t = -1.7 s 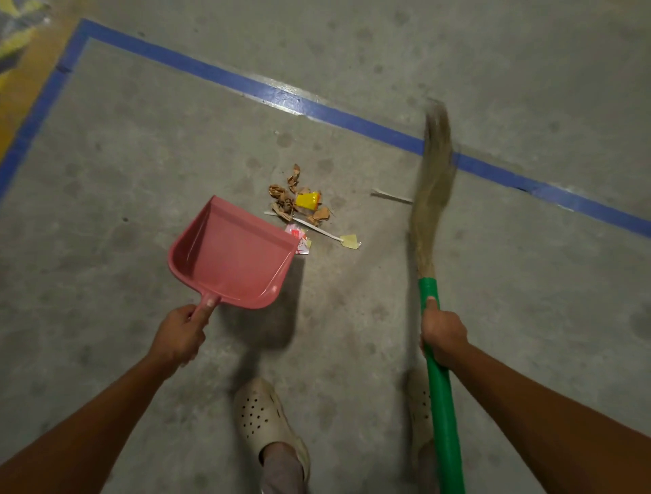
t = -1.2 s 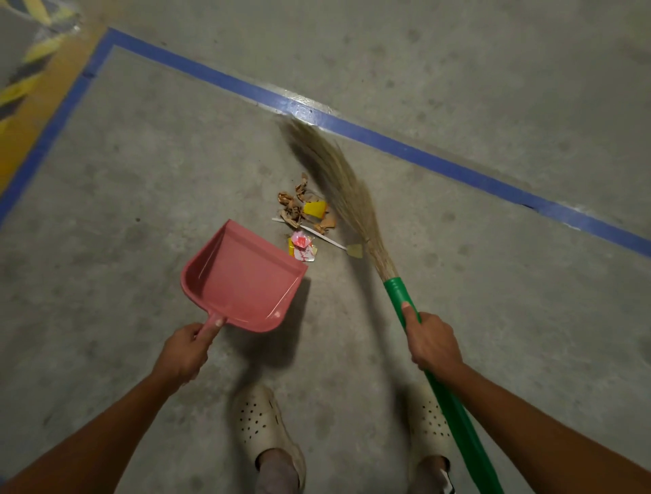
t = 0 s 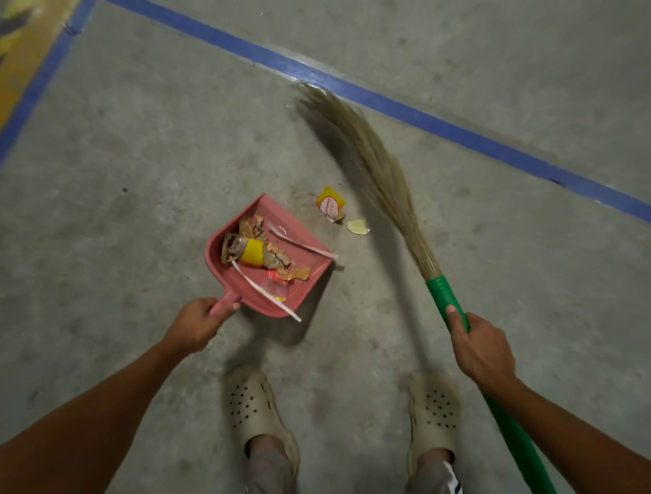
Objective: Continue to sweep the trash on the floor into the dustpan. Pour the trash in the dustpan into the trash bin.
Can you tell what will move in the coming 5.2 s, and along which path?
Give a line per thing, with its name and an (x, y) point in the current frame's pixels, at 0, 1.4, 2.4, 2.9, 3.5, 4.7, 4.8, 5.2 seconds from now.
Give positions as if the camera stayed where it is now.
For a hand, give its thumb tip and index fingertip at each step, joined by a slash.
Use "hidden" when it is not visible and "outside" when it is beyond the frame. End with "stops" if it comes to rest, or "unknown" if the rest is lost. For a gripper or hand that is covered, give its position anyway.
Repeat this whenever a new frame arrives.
grass broom with green handle: (436, 283) (410, 306) (377, 274) (347, 298) (352, 346) hidden hidden hidden
pink plastic dustpan: (270, 259) (273, 255) (259, 253) (257, 268) (152, 290) hidden hidden hidden
pile of wrappers and scraps: (262, 255) (271, 248) (243, 248) (240, 260) (14, 299) hidden hidden hidden
left hand: (239, 300)/(219, 325) (256, 277)/(243, 298) (238, 286)/(227, 311) (242, 301)/(235, 323) (149, 365)/(142, 447) unknown
right hand: (451, 308)/(458, 338) (437, 326)/(449, 344) (397, 286)/(409, 316) (368, 304)/(384, 332) (408, 374)/(445, 426) unknown

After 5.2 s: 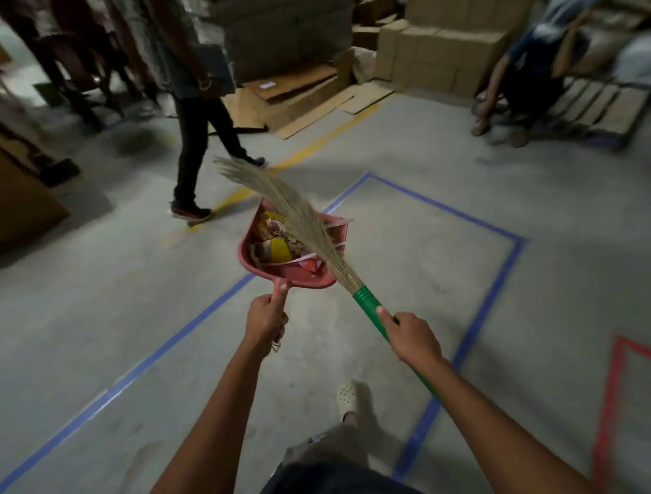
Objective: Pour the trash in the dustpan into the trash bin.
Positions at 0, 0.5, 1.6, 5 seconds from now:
grass broom with green handle: (361, 294) (525, 227) outside outside
pink plastic dustpan: (293, 250) (484, 163) outside outside
pile of wrappers and scraps: (279, 244) (453, 174) outside outside
left hand: (287, 279)/(282, 311) (465, 188)/(451, 209) outside outside
right hand: (379, 306)/(392, 335) (540, 242)/(539, 271) outside outside

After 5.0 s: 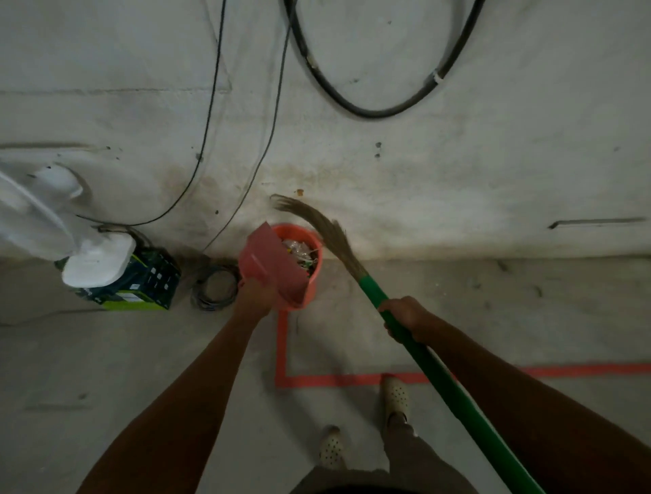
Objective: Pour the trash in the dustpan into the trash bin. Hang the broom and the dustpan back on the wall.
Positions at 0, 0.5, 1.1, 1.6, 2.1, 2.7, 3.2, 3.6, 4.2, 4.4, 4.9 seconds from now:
grass broom with green handle: (378, 298) (536, 356) outside outside outside outside outside outside hidden hidden outside
pink plastic dustpan: (275, 265) (427, 291) outside outside outside outside outside outside outside outside outside
left hand: (280, 286)/(271, 293) (426, 289)/(406, 297) outside outside outside outside outside unknown
right hand: (381, 311)/(386, 319) (549, 384)/(544, 366) outside outside outside unknown

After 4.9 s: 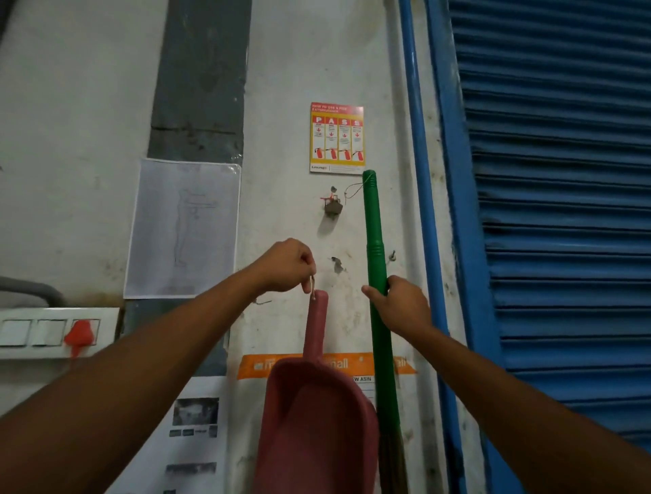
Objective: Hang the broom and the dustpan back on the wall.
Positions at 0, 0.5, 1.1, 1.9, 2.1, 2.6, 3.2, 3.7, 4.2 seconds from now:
grass broom with green handle: (382, 341) (372, 339) (370, 339) (350, 339) (343, 339) stops
pink plastic dustpan: (315, 428) (303, 425) (308, 411) (338, 422) (320, 425) (308, 410) (306, 368) (302, 336) (355, 333)
left hand: (307, 268)/(311, 277) (320, 270)/(317, 278) (316, 260)/(311, 264) (328, 277)/(315, 289) (334, 274)/(314, 282) (317, 235)/(294, 246) (294, 230)/(296, 235) (311, 210)/(309, 213) (317, 218)/(316, 230)
right hand: (363, 285)/(378, 292) (345, 281)/(362, 284) (347, 283)/(362, 283) (348, 283)/(359, 294) (335, 286)/(334, 290) (321, 280)/(320, 285) (331, 249)/(326, 252) (349, 193)/(347, 197) (350, 217)/(350, 222)

